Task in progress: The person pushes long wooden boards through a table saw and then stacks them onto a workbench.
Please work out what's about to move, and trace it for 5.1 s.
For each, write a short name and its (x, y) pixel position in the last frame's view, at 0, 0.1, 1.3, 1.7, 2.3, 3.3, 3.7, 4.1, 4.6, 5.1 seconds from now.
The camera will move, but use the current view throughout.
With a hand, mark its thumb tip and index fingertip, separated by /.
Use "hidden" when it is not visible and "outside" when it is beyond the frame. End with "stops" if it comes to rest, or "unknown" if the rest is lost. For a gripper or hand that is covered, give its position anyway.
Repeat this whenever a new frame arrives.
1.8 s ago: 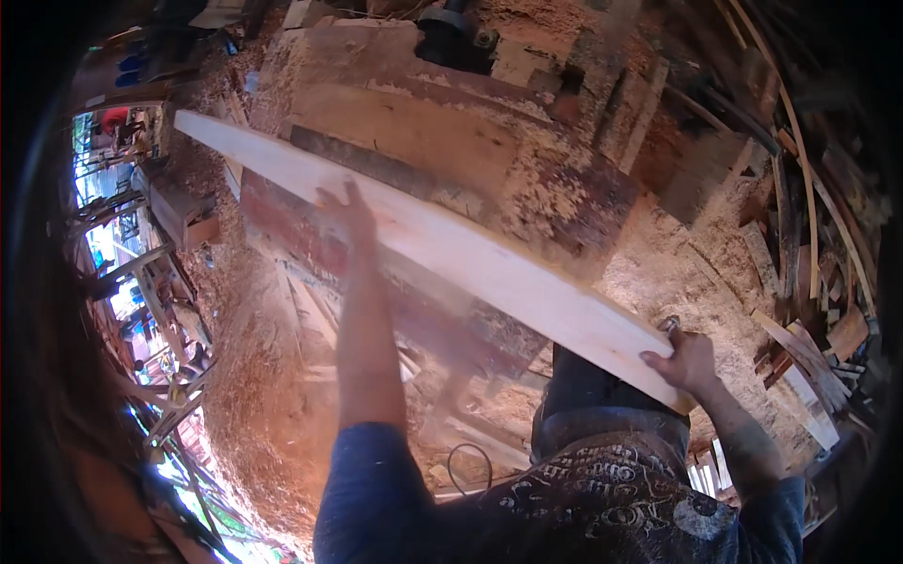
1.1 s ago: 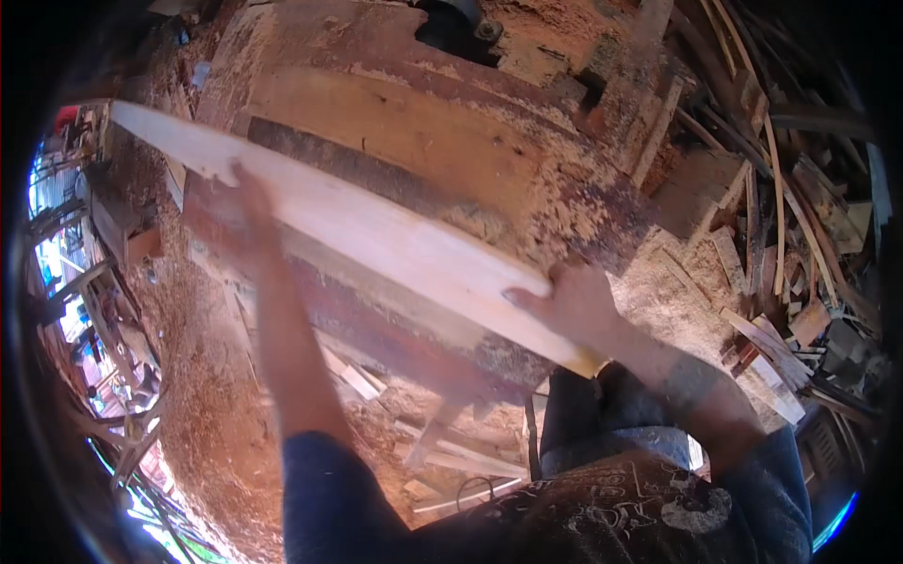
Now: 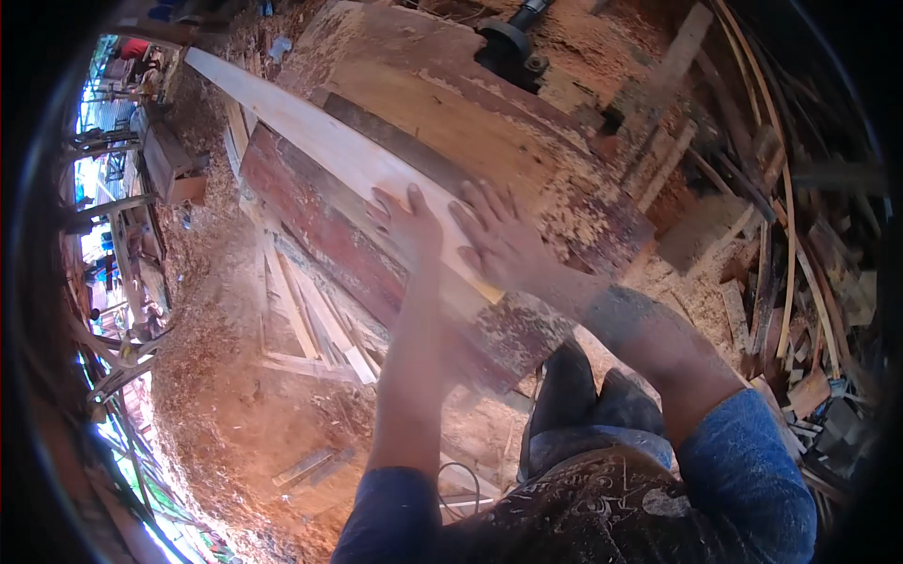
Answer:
long pale wooden board: (332, 148) (315, 137) (218, 130) (192, 267) (365, 468) (442, 474) (420, 418) (500, 398) (534, 437) (551, 492)
left hand: (414, 188)/(373, 194) (395, 174)/(358, 180) (373, 258)/(350, 254) (352, 274)/(345, 262) (550, 479)/(554, 452) (576, 513)/(567, 483) (601, 488)/(570, 464) (508, 451)/(520, 442) (514, 404)/(530, 402) (568, 498)/(570, 518)
right hand: (463, 250)/(454, 205) (439, 231)/(429, 187) (283, 118)/(313, 95) (319, 316)/(304, 284) (575, 531)/(581, 482) (518, 519)/(526, 487) (488, 459)/(502, 421) (628, 482)/(647, 455) outside (675, 562)/(694, 558)

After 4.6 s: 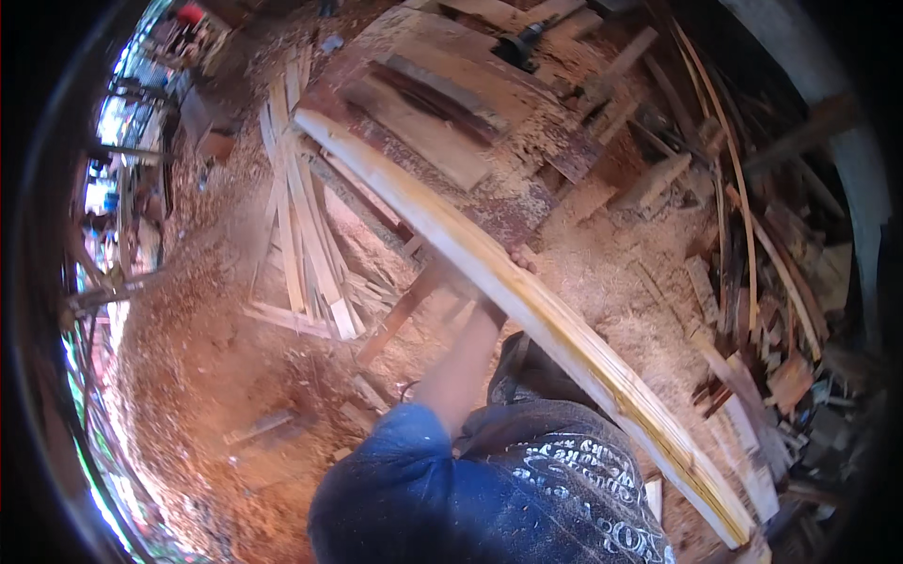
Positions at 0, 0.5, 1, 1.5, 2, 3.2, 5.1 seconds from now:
long pale wooden board: (515, 289) (536, 301) (637, 339) (666, 363) (677, 350) (666, 312) (486, 153)
left hand: (497, 249)/(511, 247) (553, 267)/(558, 282) (667, 326)/(688, 337) (665, 373)/(680, 357) (668, 323)/(628, 323) (627, 264)/(582, 267) (407, 92)/(373, 101)
right hand: (737, 541)/(765, 519) (688, 486)/(713, 461) (745, 466)/(756, 444) (745, 466)/(750, 464) (759, 450)/(758, 457) (759, 418)/(761, 426) (589, 214)/(609, 238)

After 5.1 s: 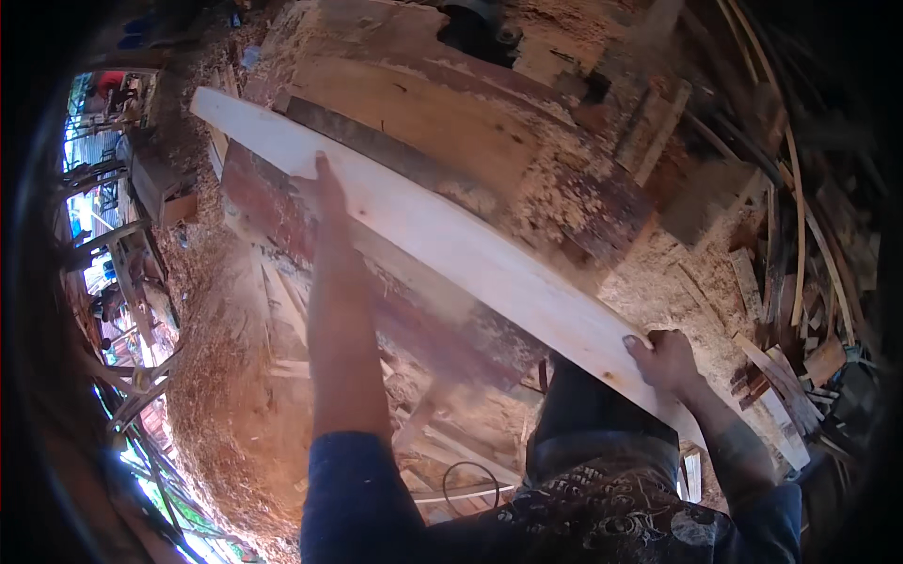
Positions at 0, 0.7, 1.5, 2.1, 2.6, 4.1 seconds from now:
long pale wooden board: (473, 257) (433, 235) (518, 287) (370, 202) (390, 206) (211, 136)
left hand: (328, 154)/(292, 177) (336, 190)/(303, 188) (452, 227)/(398, 237) (268, 123)/(246, 138) (492, 259)/(434, 257) (340, 241)/(316, 244)
right hand: (632, 341)/(654, 356) (506, 254)/(549, 282) (721, 409)/(732, 417) (558, 294)/(592, 314) (555, 282)/(591, 305) (266, 161)/(252, 128)

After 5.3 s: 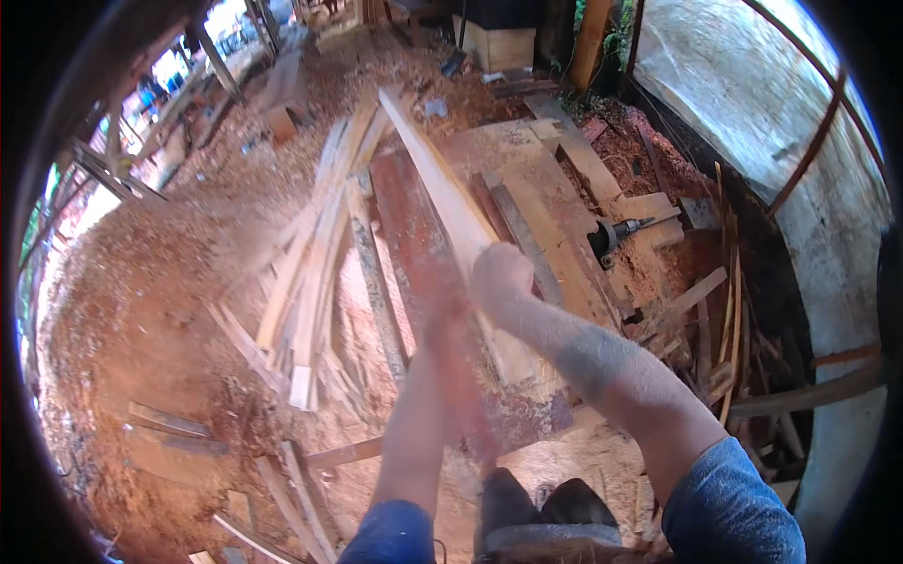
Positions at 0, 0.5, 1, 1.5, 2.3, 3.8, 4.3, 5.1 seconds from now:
long pale wooden board: (430, 169) (514, 410) (403, 487) (384, 547) (384, 553) outside (593, 555) (603, 548)
left hand: (454, 271)/(454, 260) (516, 482)/(517, 460) outside outside outside outside (588, 507)/(595, 505) (596, 494)/(573, 483)
right hand: (480, 274)/(494, 267) (557, 558)/(546, 525) (511, 559)/(507, 531) outside (342, 524)/(349, 516) outside outside outside

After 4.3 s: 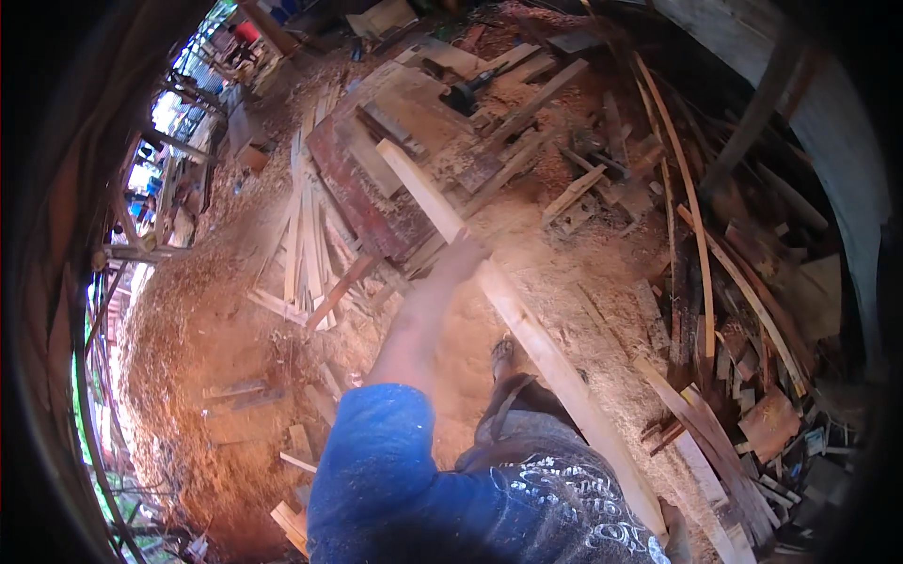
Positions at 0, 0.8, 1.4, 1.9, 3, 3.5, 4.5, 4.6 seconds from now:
long pale wooden board: (522, 321) (532, 318) (518, 301) (500, 284) (438, 214) (416, 183) (427, 195) (422, 195)
left hand: (475, 256)/(485, 256) (488, 250)/(465, 247) (467, 222)/(443, 226) (439, 205)/(418, 208) (387, 148)/(377, 154) (368, 128)/(358, 134) (386, 143)/(369, 147) (383, 142)/(362, 145)
right hand: (654, 507)/(655, 518) (666, 479)/(665, 489) (655, 451)/(652, 462) (635, 427)/(632, 434) (557, 331)/(558, 344) (501, 251)/(504, 281) (482, 233)/(485, 262) (481, 233)/(484, 263)

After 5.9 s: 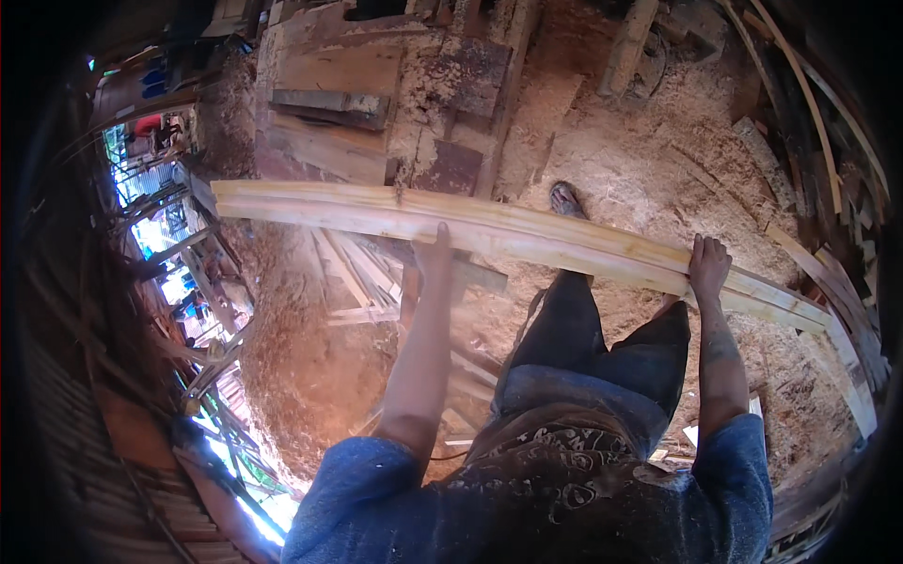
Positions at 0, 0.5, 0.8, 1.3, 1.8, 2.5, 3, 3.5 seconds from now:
long pale wooden board: (522, 235) (546, 246) (795, 387) (795, 387) (795, 387) (795, 387) (508, 221) (612, 254)
thin wooden strip: (522, 251) (548, 282) (619, 357) (768, 341) hidden hidden hidden hidden
left hand: (443, 225)/(427, 227) (474, 282)/(472, 258) (494, 352)/(504, 318) (677, 361)/(671, 333) unknown
right hand: (698, 237)/(702, 246) (787, 316)/(784, 321) (835, 369)/(830, 371) (703, 440)/(701, 440) (754, 418)/(753, 415) (764, 384)/(756, 388) (691, 344)/(683, 349) (670, 315)/(654, 319)

